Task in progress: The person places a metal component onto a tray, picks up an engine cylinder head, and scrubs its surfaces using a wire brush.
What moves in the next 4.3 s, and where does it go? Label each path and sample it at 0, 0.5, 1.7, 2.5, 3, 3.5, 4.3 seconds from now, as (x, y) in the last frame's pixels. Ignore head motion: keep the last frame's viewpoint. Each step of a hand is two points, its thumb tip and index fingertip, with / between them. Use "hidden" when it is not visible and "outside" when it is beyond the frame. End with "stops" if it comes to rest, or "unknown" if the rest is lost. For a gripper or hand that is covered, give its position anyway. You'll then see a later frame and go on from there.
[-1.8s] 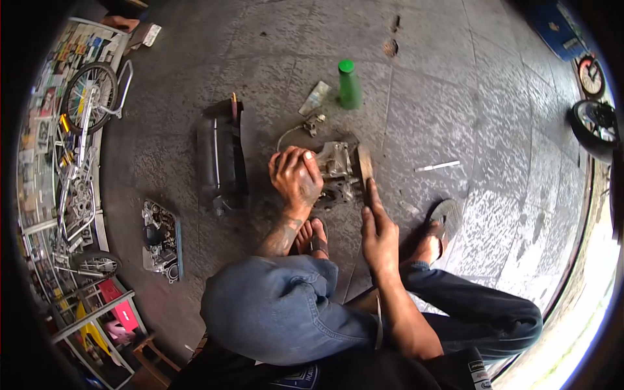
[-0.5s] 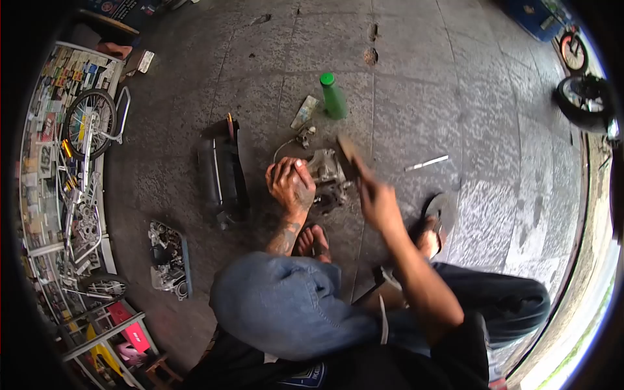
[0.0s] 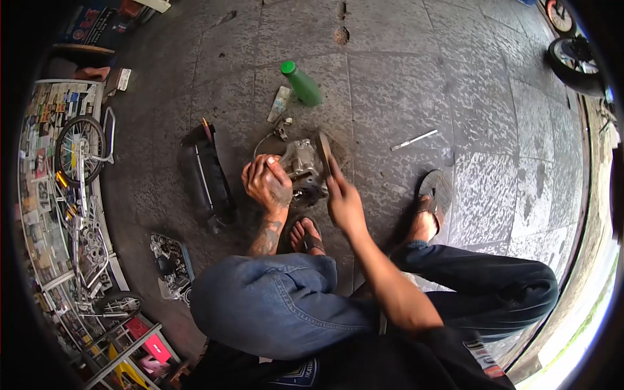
wooden-handled wire brush: (328, 158) (337, 170) (317, 131) (328, 162) (296, 124) (318, 143) (318, 151)
right hand: (333, 178)/(336, 156) (337, 195)/(340, 172) (326, 158)/(328, 139) (333, 183)/(335, 159) (309, 162)/(309, 135) (334, 173)/(326, 148) (336, 177)/(321, 154)

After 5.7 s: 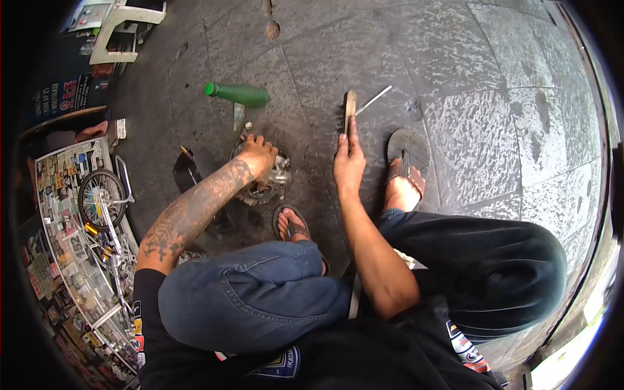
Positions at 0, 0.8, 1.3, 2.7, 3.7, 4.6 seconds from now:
metal engine cylinder head: (265, 175) (233, 189) (252, 178) (252, 180) (239, 170) (249, 153)
wooden-handled wire brush: (350, 115) (336, 115) (277, 149) (272, 152) (294, 121) (252, 141)
left hand: (259, 190)/(269, 152) (236, 213)/(203, 183) (251, 186)/(222, 169) (252, 185)/(222, 171) (248, 192)/(207, 172) (263, 170)/(225, 152)
right hand: (345, 136)/(357, 117) (331, 137)/(345, 117) (285, 169)/(293, 141) (274, 174)/(272, 152) (304, 147)/(308, 123) (266, 185)/(257, 157)

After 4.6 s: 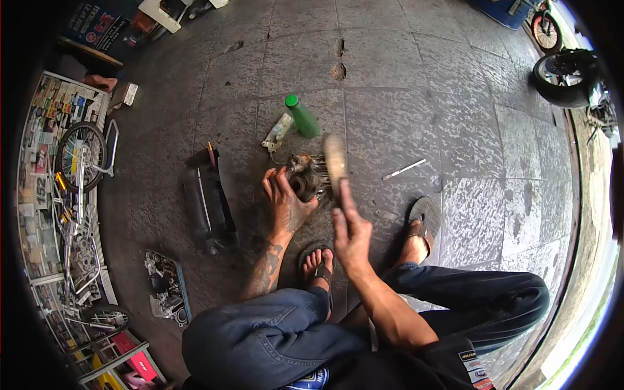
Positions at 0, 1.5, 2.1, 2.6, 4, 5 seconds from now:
metal engine cylinder head: (307, 178) (308, 176) (313, 175) (312, 179) (291, 203) (293, 203)
wooden-handled wire brush: (337, 170) (328, 176) (339, 151) (345, 146) (354, 164) (258, 140)
left hand: (312, 199)/(285, 168) (316, 194)/(287, 168) (315, 195)/(287, 168) (309, 201)/(281, 172) (289, 225)/(278, 210) (297, 225)/(272, 204)
right hand: (335, 214)/(340, 186) (339, 202)/(343, 170) (343, 191)/(344, 163) (354, 176)/(353, 154) (352, 189)/(366, 166) (280, 156)/(274, 142)

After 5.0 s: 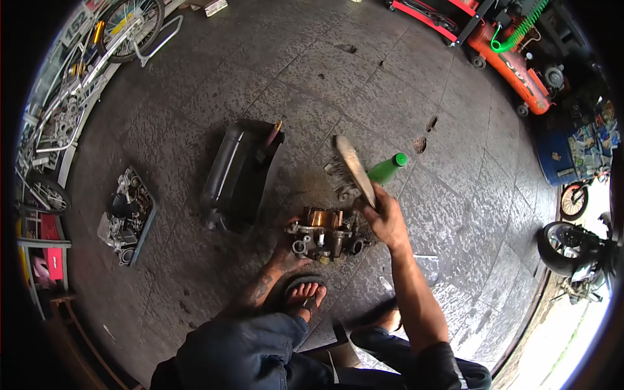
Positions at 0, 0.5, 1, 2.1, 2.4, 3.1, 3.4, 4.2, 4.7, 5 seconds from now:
metal engine cylinder head: (325, 234) (329, 238) (349, 228) (352, 241) (354, 242) (353, 243) (352, 246) (351, 238) stops
wooden-handled wire brush: (355, 171) (415, 246) (435, 233) (388, 252) (387, 260) (389, 244) (390, 243) (377, 239) (389, 249) (386, 227)
left hand: (316, 254)/(305, 222) (317, 257)/(314, 217) (333, 244)/(337, 206) (347, 263)/(334, 229) (348, 265)/(336, 230) (346, 271)/(337, 245) (346, 270)/(335, 241) (343, 259)/(335, 233) (345, 262)/(334, 234) (349, 263)/(336, 235)
right hand: (366, 201)/(367, 184) (387, 257)/(396, 250) (417, 245)/(417, 244) (384, 277)/(394, 248) (382, 284)/(393, 258) (386, 270)/(395, 241) (389, 269)/(397, 239) (380, 276)/(385, 251) (401, 279)/(397, 253) (394, 278)/(394, 247)

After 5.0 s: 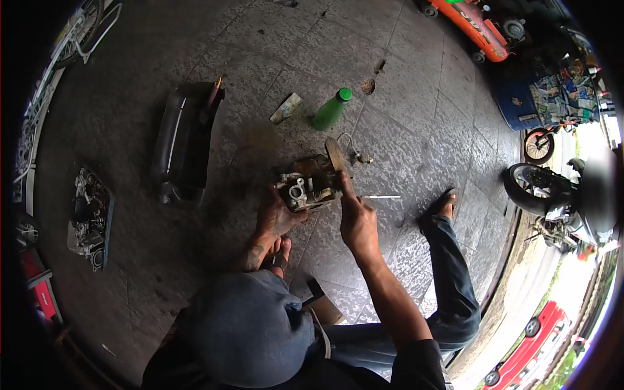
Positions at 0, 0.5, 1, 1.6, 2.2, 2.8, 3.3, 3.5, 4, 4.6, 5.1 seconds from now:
metal engine cylinder head: (309, 184) (310, 186) (303, 185) (307, 181) (308, 183) (307, 187) (299, 184) (310, 188) (310, 186) (302, 201) (303, 201)
wooden-handled wire brush: (338, 164) (346, 192) (337, 170) (344, 187) (323, 198) (362, 169) (281, 150) (303, 150) (319, 152) (386, 170) (382, 178)
left hand: (308, 211)/(290, 184) (301, 204)/(288, 183) (307, 209)/(288, 176) (304, 202)/(290, 173) (306, 206)/(284, 172) (298, 210)/(289, 182) (297, 208)/(296, 179) (298, 208)/(297, 179) (298, 208)/(298, 177) (294, 216)/(289, 181) (293, 220)/(284, 181)
right hand: (356, 217)/(350, 184) (354, 223)/(354, 192) (338, 212)/(344, 182) (339, 232)/(345, 202) (329, 230)/(326, 208) (375, 203)/(379, 178) (317, 176)/(295, 148) (335, 176)/(311, 144) (342, 183)/(328, 154) (380, 194)/(390, 181) (376, 203)/(382, 192)

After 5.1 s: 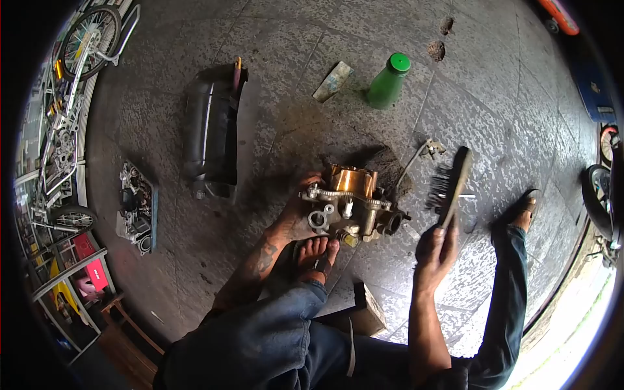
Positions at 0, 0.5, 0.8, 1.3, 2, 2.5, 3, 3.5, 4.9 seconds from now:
metal engine cylinder head: (350, 205) (358, 187) (354, 189) (356, 188) (346, 218) (347, 222) (302, 217) (347, 203) (331, 205)
wooden-handled wire brush: (454, 187) (451, 205) (465, 212) (441, 206) (439, 218) (445, 181) (431, 180) (464, 196) (467, 187)
left hand: (336, 227)/(325, 181) (348, 217)/(347, 186) (339, 221)/(331, 175) (366, 128)/(350, 147) (365, 212)/(361, 183) (339, 249)/(321, 201) (319, 261)/(270, 222) (350, 247)/(341, 214) (339, 257)/(321, 221)
right hand: (440, 226)/(452, 205) (426, 223)/(427, 219) (445, 226)/(441, 227) (426, 220)/(425, 212) (419, 229)/(417, 218) (425, 209)/(413, 188) (405, 204)/(381, 198) (440, 214)/(416, 202) (439, 213)/(432, 214)

